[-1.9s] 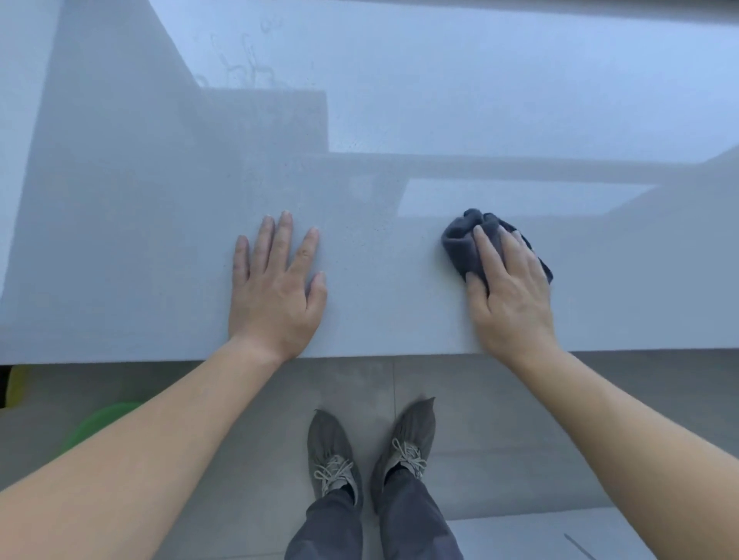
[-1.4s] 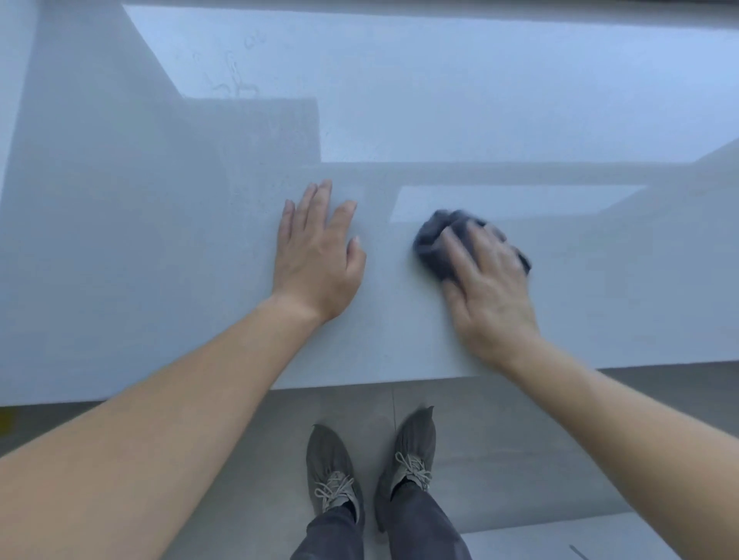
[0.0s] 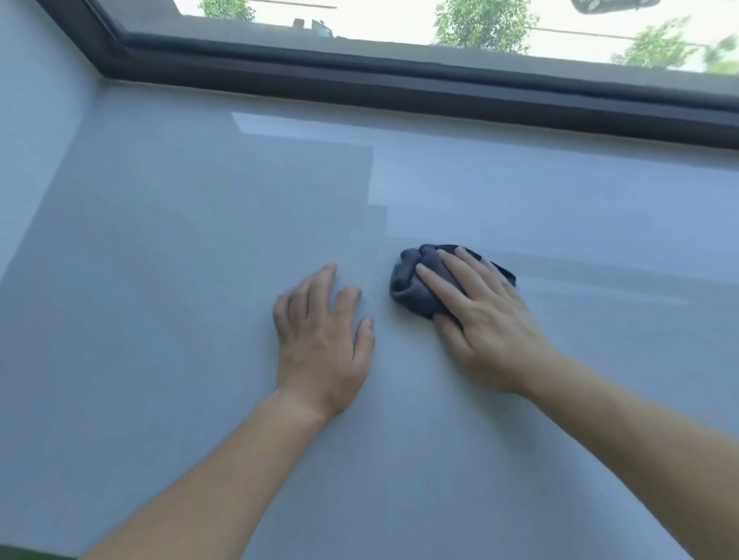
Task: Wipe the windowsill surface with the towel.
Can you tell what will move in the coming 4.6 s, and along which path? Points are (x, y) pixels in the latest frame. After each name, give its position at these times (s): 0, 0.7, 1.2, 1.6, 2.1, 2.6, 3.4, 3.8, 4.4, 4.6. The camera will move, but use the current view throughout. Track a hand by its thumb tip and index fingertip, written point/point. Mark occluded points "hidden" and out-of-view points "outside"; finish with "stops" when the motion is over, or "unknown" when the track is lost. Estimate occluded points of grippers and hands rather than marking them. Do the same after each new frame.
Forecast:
dark grey towel: (446, 282) (427, 179) (409, 144) (545, 158) (497, 205) (536, 179) (554, 247) (541, 313) (524, 376) (491, 431)
left hand: (363, 318)/(352, 295) (370, 199)/(357, 162) (370, 198)/(357, 165) (371, 198)/(357, 165) (380, 217)/(376, 198) (422, 281)/(407, 239) (431, 282)/(411, 240) (402, 334)/(389, 294) (407, 385)/(392, 325) (407, 380)/(393, 322)
right hand: (443, 309)/(427, 265) (415, 206)/(414, 166) (406, 163)/(398, 126) (525, 172)/(540, 137) (489, 234)/(478, 196) (524, 204)/(523, 164) (540, 273)/(537, 229) (528, 344)/(523, 296) (499, 406)/(511, 352) (485, 466)/(471, 409)

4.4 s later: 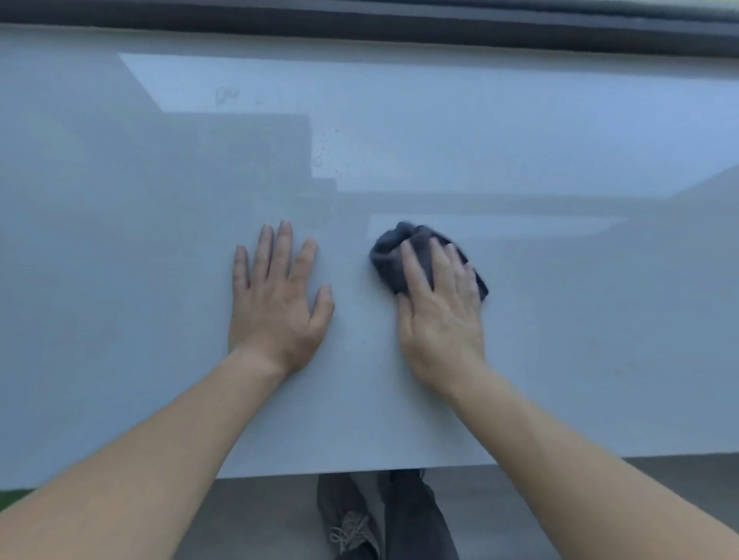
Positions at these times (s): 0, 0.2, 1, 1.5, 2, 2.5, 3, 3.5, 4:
dark grey towel: (424, 263) (401, 313) (388, 425) (506, 337) (510, 242) (473, 202) (456, 174) (457, 81) (459, 56)
left hand: (323, 287)/(305, 240) (319, 280)/(305, 236) (330, 337)/(324, 294) (379, 277)/(361, 234) (388, 264)/(364, 224) (391, 266)/(363, 225) (386, 188)/(379, 170) (394, 135)/(375, 105) (389, 132)/(371, 102)
right hand: (407, 294)/(411, 245) (398, 344)/(382, 299) (387, 469)/(364, 421) (494, 373)/(492, 323) (495, 266)/(502, 221) (458, 231)/(453, 186) (460, 199)/(436, 163) (457, 106)/(445, 69) (463, 79)/(449, 45)

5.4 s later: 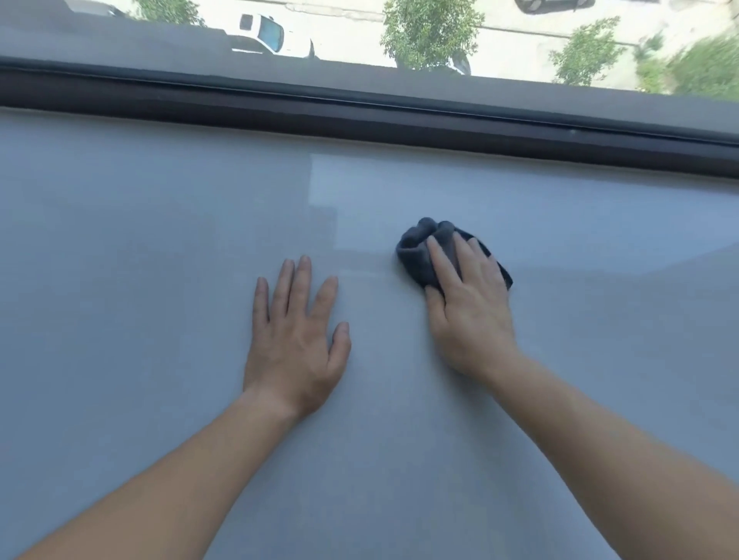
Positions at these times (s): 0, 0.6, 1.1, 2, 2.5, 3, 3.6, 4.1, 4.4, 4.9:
dark grey towel: (448, 256) (441, 338) (467, 376) outside outside (493, 483) (508, 284) (518, 236) (503, 180) (554, 191)
left hand: (340, 325)/(325, 278) (339, 324)/(327, 276) (314, 414)/(309, 370) (313, 482)/(318, 429) (337, 486)/(331, 442) (378, 412)/(369, 357) (378, 376)/(362, 350) (421, 267)/(414, 225) (427, 270)/(415, 225) (428, 271)/(416, 227)
right hand: (434, 287)/(435, 242) (434, 372)/(425, 323) (446, 404)/(452, 352) outside/(433, 539) outside (486, 519)/(475, 459) (489, 308)/(493, 261) (502, 261)/(505, 217) (485, 200)/(490, 162) (537, 211)/(543, 175)

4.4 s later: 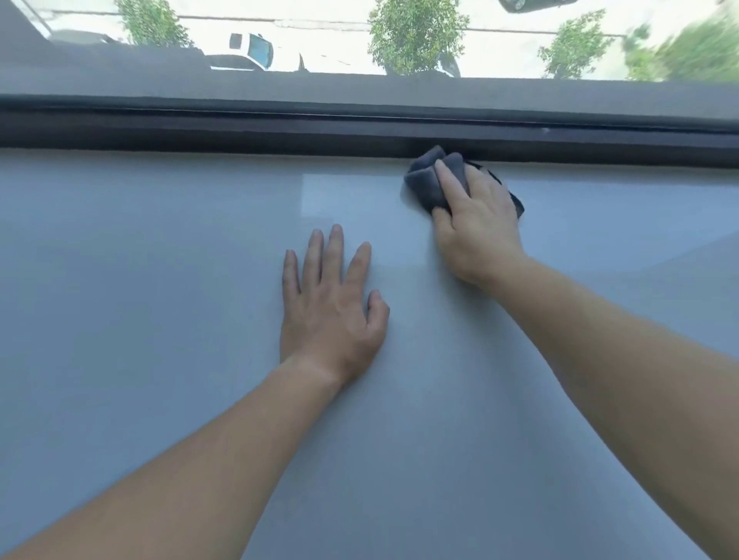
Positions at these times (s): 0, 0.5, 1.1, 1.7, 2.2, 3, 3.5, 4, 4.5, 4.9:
dark grey towel: (456, 185) (514, 193) (534, 247) (515, 325) (515, 444) outside outside (663, 529) (601, 419) (587, 327)
left hand: (372, 291)/(360, 241) (373, 293)/(361, 244) (378, 299)/(369, 272) (408, 408)/(388, 349) (407, 408)/(391, 348) outside/(378, 499) outside/(375, 496) (483, 470)/(469, 408) (495, 437)/(468, 373) (495, 436)/(465, 373)
right hand: (438, 208)/(441, 166) (496, 216)/(501, 176) (524, 276)/(518, 230) (499, 361)/(495, 307) (513, 491)/(489, 429) outside outside outside/(640, 496) (590, 459)/(577, 399) (572, 362)/(565, 308)

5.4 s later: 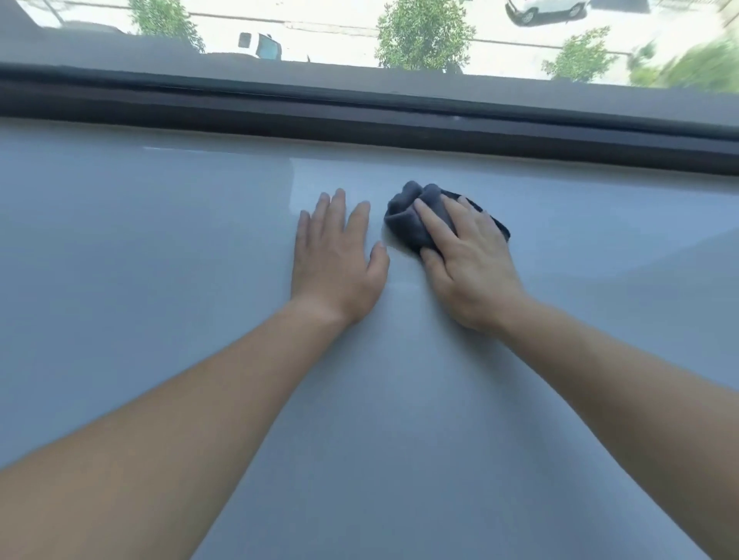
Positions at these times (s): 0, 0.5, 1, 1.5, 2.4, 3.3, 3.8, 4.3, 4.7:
dark grey towel: (439, 218) (486, 174) (511, 203) (516, 292) (558, 438) outside outside outside (611, 406)
left hand: (375, 244)/(358, 202) (382, 246)/(356, 204) (375, 248)/(349, 205) (389, 275)/(383, 244) (442, 434)/(420, 370) (462, 462)/(451, 390) (514, 522)/(487, 458) (526, 475)/(499, 403) (530, 476)/(497, 405)
right hand: (428, 248)/(425, 203) (481, 198)/(479, 160) (491, 225)/(500, 186) (509, 327)/(493, 277) (551, 478)/(532, 420) outside/(596, 541) outside outside (615, 442)/(586, 385)

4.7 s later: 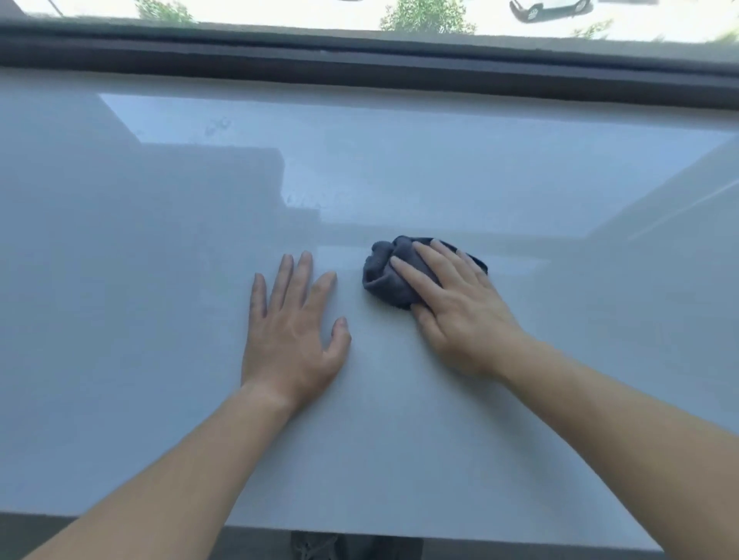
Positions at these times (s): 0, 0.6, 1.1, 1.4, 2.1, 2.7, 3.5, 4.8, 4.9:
dark grey towel: (418, 271) (446, 147) (366, 105) (359, 102) (467, 108) (454, 178) (467, 262) (507, 432) (487, 476)
left hand: (339, 320)/(328, 274) (342, 185)/(334, 161) (349, 163)/(330, 140) (350, 164)/(331, 138) (350, 159)/(332, 132) (377, 234)/(366, 207) (383, 242)/(369, 205) (376, 366)/(370, 319) (376, 368)/(371, 319)
right hand: (419, 299)/(401, 256) (428, 166)/(435, 129) (361, 124)/(351, 91) (365, 120)/(351, 93) (449, 129)/(458, 95) (446, 200)/(438, 164) (465, 289)/(450, 250) (489, 472)/(488, 413) (479, 525)/(465, 464)

